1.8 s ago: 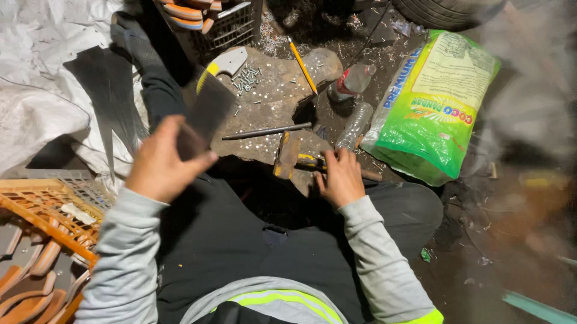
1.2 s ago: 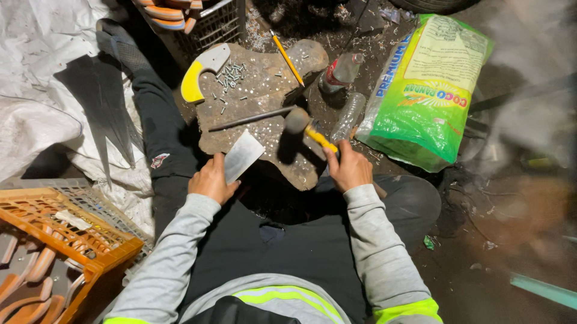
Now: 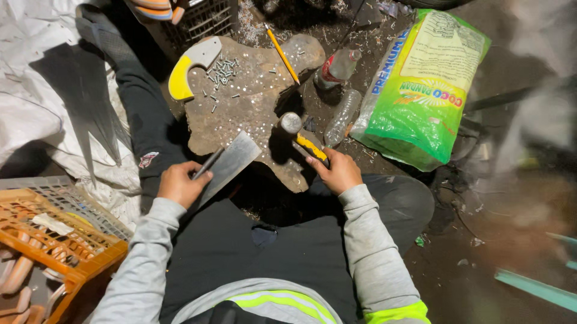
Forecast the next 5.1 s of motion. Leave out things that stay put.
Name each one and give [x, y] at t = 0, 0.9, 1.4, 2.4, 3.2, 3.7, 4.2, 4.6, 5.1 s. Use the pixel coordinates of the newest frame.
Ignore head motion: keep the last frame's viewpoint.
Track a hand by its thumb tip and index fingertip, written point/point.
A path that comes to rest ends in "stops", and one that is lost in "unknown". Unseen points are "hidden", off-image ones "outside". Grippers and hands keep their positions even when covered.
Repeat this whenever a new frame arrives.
steel saw blade: [215, 178] [211, 159] [215, 154] stops
yellow-handled hammer: [312, 151] [313, 151] [312, 152] [312, 152] [312, 152] [312, 153] [311, 152] [308, 142] [299, 102]
dark metal punch rod: [206, 165] [203, 136] [194, 71] [192, 75] [194, 75] [194, 75] [197, 70] [227, 75] [253, 99]
left hand: [210, 174]/[202, 170] [209, 144]/[189, 148] [180, 37]/[186, 76] [165, 45]/[180, 72] [168, 43]/[180, 75] [170, 43]/[181, 77] [175, 40]/[189, 71] [236, 61]/[242, 94] [268, 87]/[263, 98]
right hand: [310, 160]/[322, 156] [309, 160]/[320, 156] [309, 161]/[323, 165] [309, 161]/[323, 166] [309, 161]/[323, 164] [309, 162]/[324, 165] [309, 160]/[319, 153] [307, 152]/[319, 154] [294, 122]/[313, 127]

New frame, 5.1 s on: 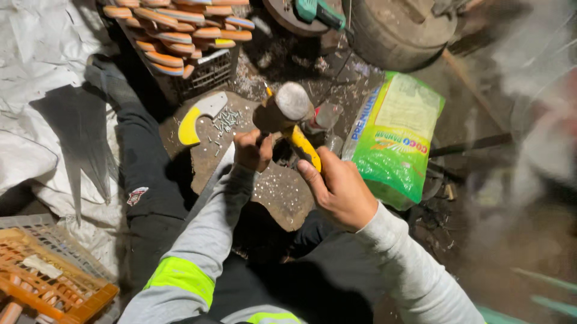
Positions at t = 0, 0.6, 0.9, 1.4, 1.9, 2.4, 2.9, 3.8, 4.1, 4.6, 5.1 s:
steel saw blade: [210, 187] [210, 187] [210, 187] [210, 187] [210, 187] [210, 187] [211, 187] [211, 203] [223, 190] [216, 182] [208, 187]
yellow-handled hammer: [305, 148] [311, 161] [378, 197] [322, 227] [343, 205] [368, 177] [313, 244] [283, 172] [306, 185] [309, 198] [299, 199]
dark metal punch rod: [260, 142] [257, 150] [235, 119] [230, 119] [261, 139] [219, 108] [182, 205] [190, 227] [184, 221] [192, 199] [174, 169]
left hand: [270, 131]/[265, 141] [267, 139]/[271, 131] [245, 104]/[247, 123] [242, 107]/[243, 132] [271, 126]/[267, 138] [231, 90]/[233, 112] [185, 209]/[188, 198] [213, 214]/[224, 190] [206, 209]/[219, 180] [187, 204]/[188, 194] [185, 168]/[172, 175]
right hand: [301, 166]/[316, 170] [305, 166]/[312, 167] [381, 217]/[382, 229] [325, 239]/[325, 256] [398, 165]/[399, 167] [371, 198]/[371, 215] [313, 256]/[319, 271] [280, 182]/[288, 187] [302, 194]/[304, 206] [311, 203]/[307, 218] [301, 204]/[299, 221]

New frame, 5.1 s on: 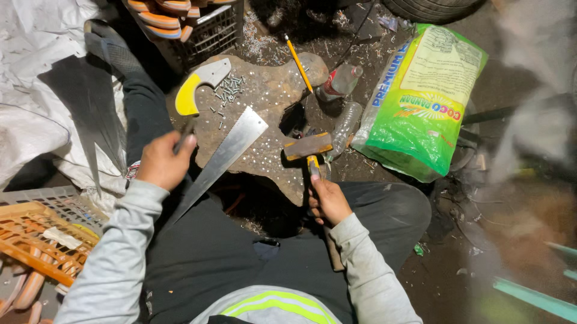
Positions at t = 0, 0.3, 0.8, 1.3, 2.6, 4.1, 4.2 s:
yellow-handled hammer: [314, 171] [315, 170] [317, 167] [316, 168] [343, 127] [458, 92] [443, 107]
dark metal punch rod: [183, 140] [210, 104] [208, 99] [210, 100] [273, 128] [263, 127] [263, 124]
left hand: [194, 139]/[182, 147] [205, 69]/[203, 106] [188, 63]/[197, 96] [194, 65]/[199, 98] [281, 112]/[282, 116] [275, 110]/[266, 128] [274, 108]/[266, 126]
right hand: [316, 176]/[314, 194] [316, 173]/[315, 191] [319, 172]/[317, 192] [317, 172]/[316, 192] [337, 148]/[349, 146] [397, 165]/[399, 158] [389, 149]/[393, 145]

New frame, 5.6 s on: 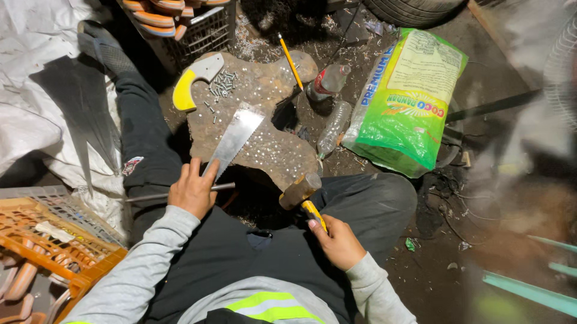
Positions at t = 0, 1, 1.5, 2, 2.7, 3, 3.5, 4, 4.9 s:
steel saw blade: [219, 160] [243, 132] [243, 132] [243, 132] [243, 132] [229, 156] [225, 155] [222, 153] [190, 158]
yellow-handled hammer: [313, 212] [317, 209] [320, 206] [463, 54] [338, 187] [317, 214] [302, 161] [270, 132] [291, 155]
dark metal punch rod: [179, 193] [216, 92] [245, 86] [272, 123] [197, 84] [200, 167] [180, 190] [174, 187] [151, 165]
left hand: [212, 190]/[218, 161] [224, 75]/[225, 107] [253, 71]/[254, 100] [285, 104]/[281, 118] [214, 77]/[219, 98] [210, 175]/[201, 166] [210, 181]/[227, 147] [213, 179]/[227, 151] [182, 174]/[183, 165]
right hand: [311, 221]/[317, 230] [315, 218]/[321, 228] [319, 215]/[322, 225] [429, 143]/[407, 140] [333, 201]/[337, 213] [317, 223]/[320, 230] [299, 170]/[307, 174] [269, 144]/[279, 137] [292, 163]/[301, 155]

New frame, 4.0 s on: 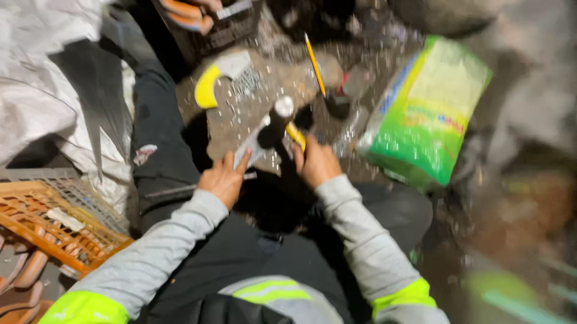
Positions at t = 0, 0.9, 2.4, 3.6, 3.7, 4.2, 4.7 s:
steel saw blade: [243, 153] [212, 159] hidden [316, 197] [316, 203] [348, 210] [348, 214]
yellow-handled hammer: [295, 135] [311, 160] [306, 167] stops
dark metal punch rod: [194, 187] [173, 164] [275, 146] stops
yellow and gray saw handle: [215, 71] [215, 71] [225, 76] [254, 190] [255, 196] [270, 221] [269, 224]
left hand: [230, 178]/[247, 150] [201, 173]/[202, 163] [226, 87]/[217, 68] [267, 182]/[280, 162] [272, 193]/[285, 174] [272, 228]/[295, 197] [268, 229]/[294, 197]
right hand: [292, 148]/[303, 141] [314, 169]/[324, 161] [444, 160]/[453, 162] [314, 197]/[340, 201] [316, 199]/[343, 200] [328, 211]/[364, 207] [327, 211]/[368, 212]

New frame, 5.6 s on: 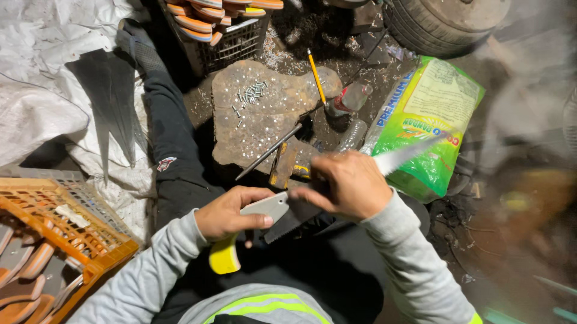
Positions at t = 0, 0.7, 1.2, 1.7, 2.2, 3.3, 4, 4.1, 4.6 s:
steel saw blade: [347, 180] [187, 104] [238, 85] [294, 90] [310, 112] [207, 73] [250, 78] [252, 83] [288, 76]
yellow and gray saw handle: [240, 221] [163, 209] [201, 175] [238, 185] [256, 200] [194, 173] [234, 181] [234, 185] [256, 168]
small metal rivet: hidden hidden hidden hidden hidden [193, 142] [235, 149] [235, 153] [261, 137]
left hand: [268, 223]/[280, 202] [168, 193]/[173, 184] [214, 159]/[218, 150] [252, 170]/[256, 152] [265, 191]/[273, 169] [194, 152]/[202, 147] [222, 150]/[240, 156] [223, 153]/[240, 158] [247, 138]/[258, 156]
right hand: [298, 190]/[323, 178] [264, 94]/[252, 84] [269, 90]/[271, 82] [256, 159]/[257, 145] [276, 183]/[276, 169] [248, 76]/[252, 75] [240, 177]/[240, 162] [240, 180]/[241, 167] [258, 162]/[268, 162]

